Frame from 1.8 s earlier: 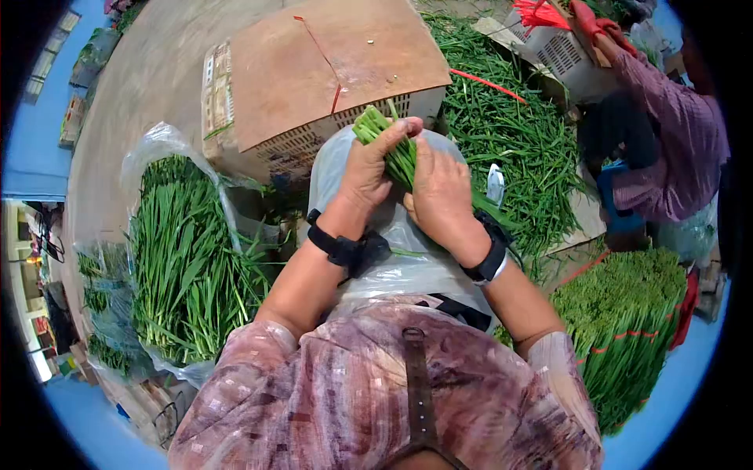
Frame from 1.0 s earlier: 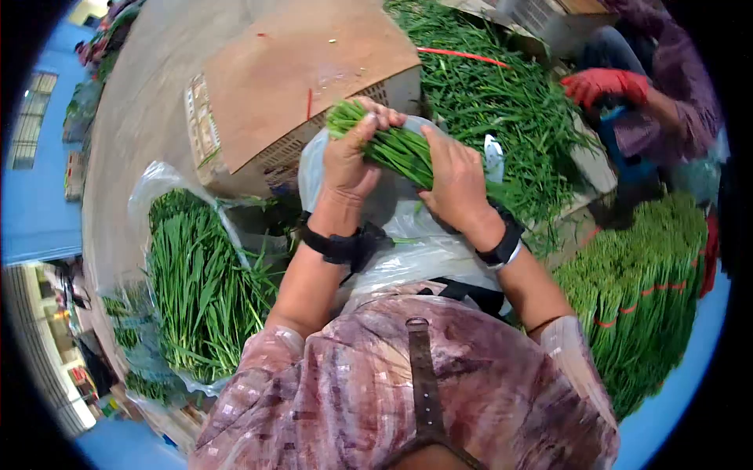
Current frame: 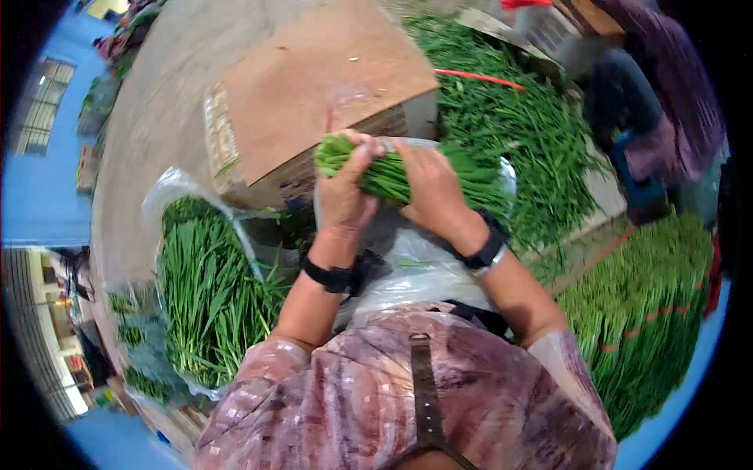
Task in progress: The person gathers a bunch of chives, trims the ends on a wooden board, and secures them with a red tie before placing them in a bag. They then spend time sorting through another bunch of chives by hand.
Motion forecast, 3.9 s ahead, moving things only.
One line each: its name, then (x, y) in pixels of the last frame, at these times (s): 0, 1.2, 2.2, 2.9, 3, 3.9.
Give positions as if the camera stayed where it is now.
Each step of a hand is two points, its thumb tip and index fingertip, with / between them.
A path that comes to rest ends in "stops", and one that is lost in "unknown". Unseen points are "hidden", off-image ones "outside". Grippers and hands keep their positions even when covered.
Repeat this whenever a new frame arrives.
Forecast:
small bunch of green chives: (398, 176) (306, 60) (316, 61) (321, 54) (309, 68) (289, 101)
left hand: (367, 148)/(357, 138) (320, 131)/(305, 98) (290, 96)/(277, 82) (282, 104)/(278, 82) (235, 187)/(228, 164) (170, 389)/(169, 376)
right hand: (400, 193)/(397, 138) (295, 66)/(295, 63) (305, 80)/(287, 68) (329, 84)/(317, 68) (315, 89)/(295, 68) (209, 290)/(207, 284)

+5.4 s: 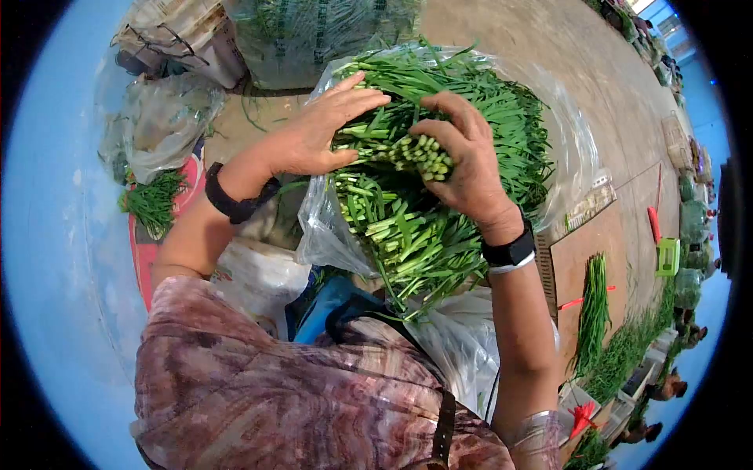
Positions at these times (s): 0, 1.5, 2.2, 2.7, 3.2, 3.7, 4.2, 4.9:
thick bunch of long green chives: (426, 156) (504, 167) (597, 185) (666, 303) (631, 395) (552, 405) (568, 437) (596, 414)
left hand: (353, 151)/(387, 99) (489, 170)/(489, 151) (410, 227)/(438, 181) (438, 236)/(468, 184) unknown
right hand: (430, 169)/(421, 127) (473, 163)/(506, 126) (650, 202)/(659, 194) unknown

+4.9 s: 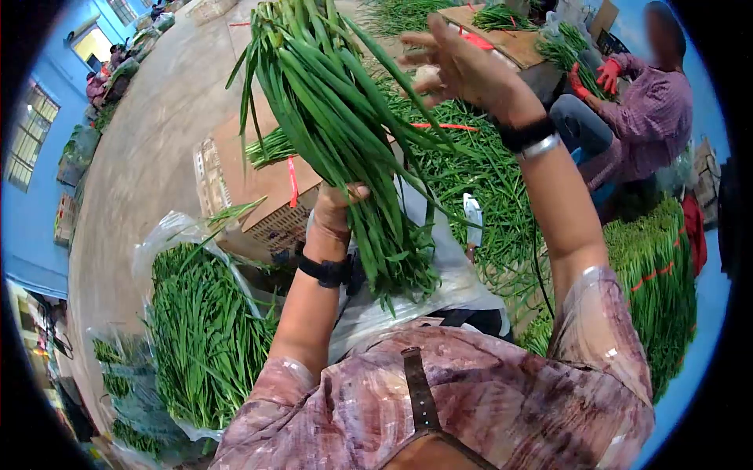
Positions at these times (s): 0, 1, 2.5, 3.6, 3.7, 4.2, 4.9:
thick bunch of long green chives: (335, 135) (407, 131) (422, 134) (431, 131) (453, 140) (459, 154) (461, 170)
left hand: (359, 191)/(373, 155) (426, 158)/(431, 140) (425, 181)/(434, 170) (440, 178)/(436, 172) (453, 189)/(448, 166) (457, 201)/(441, 165) (444, 219)/(447, 200)
right hand: (430, 23)/(403, 46) (424, 179)/(433, 151) (478, 157)/(452, 159) (464, 173)/(435, 152) (469, 161)/(443, 130) (454, 155)/(451, 133) (452, 176)/(456, 156)

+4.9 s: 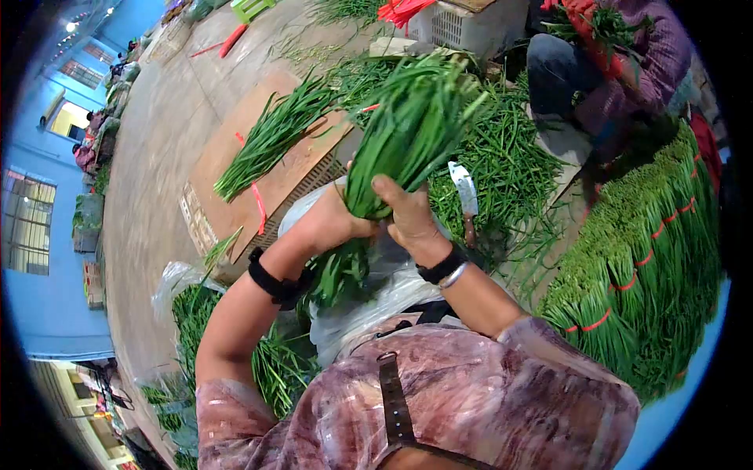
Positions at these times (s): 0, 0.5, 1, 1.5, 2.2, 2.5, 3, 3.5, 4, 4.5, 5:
thick bunch of long green chives: (386, 167) (372, 215) (347, 213) (359, 225) (351, 225) (348, 225) (347, 223) (347, 225) (349, 222) (340, 220) (338, 221)
left hand: (378, 228)/(380, 204) (363, 257)/(364, 247) (341, 258)/(344, 248) (333, 267)/(361, 248) (331, 272)/(372, 246) (321, 276)/(369, 250) (326, 272)/(373, 250) (326, 277)/(374, 253) (324, 272)/(374, 256) (313, 276)/(371, 249) (308, 279)/(371, 250)
right hand: (372, 180)/(380, 151) (438, 162)/(434, 153) (450, 189)/(444, 183) (428, 159)/(423, 152) (408, 163)/(406, 165) (409, 177)/(407, 178) (448, 130)/(444, 131) (429, 120)/(431, 122) (404, 131)/(404, 128) (415, 166)/(417, 143) (436, 154)/(440, 139)

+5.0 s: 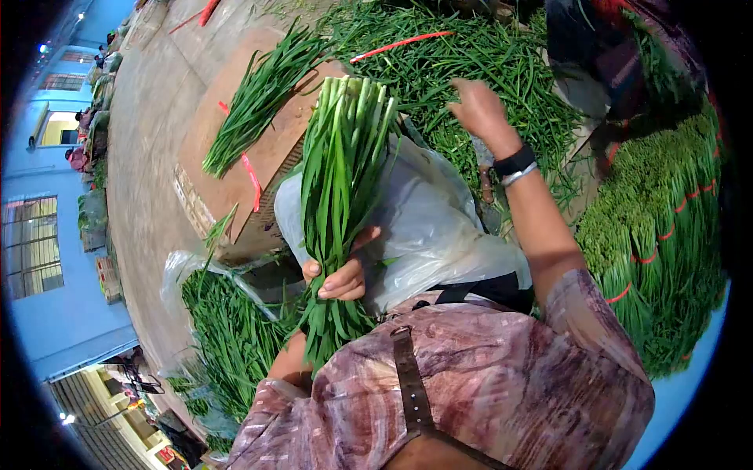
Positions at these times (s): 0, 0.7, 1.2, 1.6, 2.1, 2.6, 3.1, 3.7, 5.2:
thick bunch of long green chives: (338, 200) (339, 199) (342, 194) (342, 197) (341, 199) (369, 208) (355, 202) (359, 198) (350, 175)
left hand: (310, 273)/(381, 231) (319, 271)/(380, 233) (319, 269)/(382, 229) (318, 269)/(381, 229) (324, 272)/(383, 232) (354, 283)/(376, 257) (356, 269)/(356, 250) (359, 267)/(359, 248) (324, 234)/(303, 198)
right hand: (449, 105)/(454, 87) (388, 114)/(389, 106) (384, 133)/(379, 121) (399, 127)/(381, 123) (386, 124)/(380, 127) (504, 57)/(487, 67) (433, 137)/(431, 112) (423, 117)/(424, 113) (426, 136)/(431, 110)

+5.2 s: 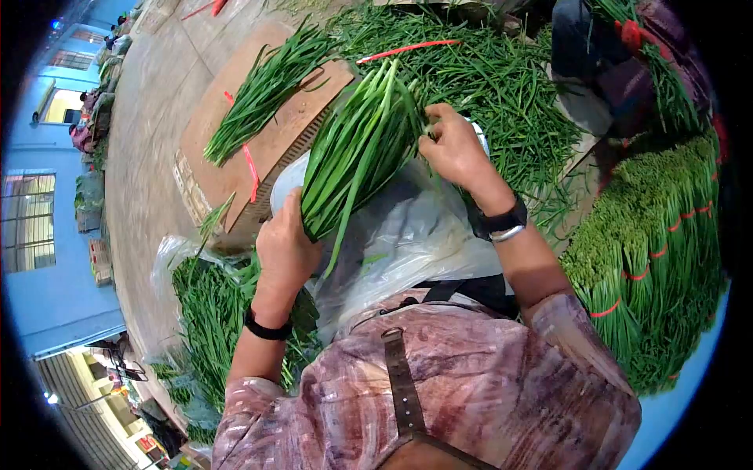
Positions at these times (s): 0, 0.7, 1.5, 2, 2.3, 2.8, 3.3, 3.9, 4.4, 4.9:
thick bunch of long green chives: (347, 170) (348, 169) (332, 160) (339, 165) (339, 163) (328, 159) (335, 162) (334, 163) (328, 161) (327, 164)
left hand: (317, 227)/(299, 189) (317, 233)/(306, 194) (289, 213)/(285, 175) (296, 213)/(288, 175) (300, 212)/(288, 175) (309, 207)/(272, 171) (311, 205)/(290, 177) (313, 211)/(278, 184) stops
right hand: (423, 138)/(430, 113) (429, 95)/(435, 98) (400, 106)/(410, 91) (452, 84)/(464, 70) (416, 94)/(418, 88) (398, 129)/(398, 106) (415, 104)/(422, 102) (407, 100)/(416, 94) (384, 120)/(401, 108) (372, 138)/(396, 108)

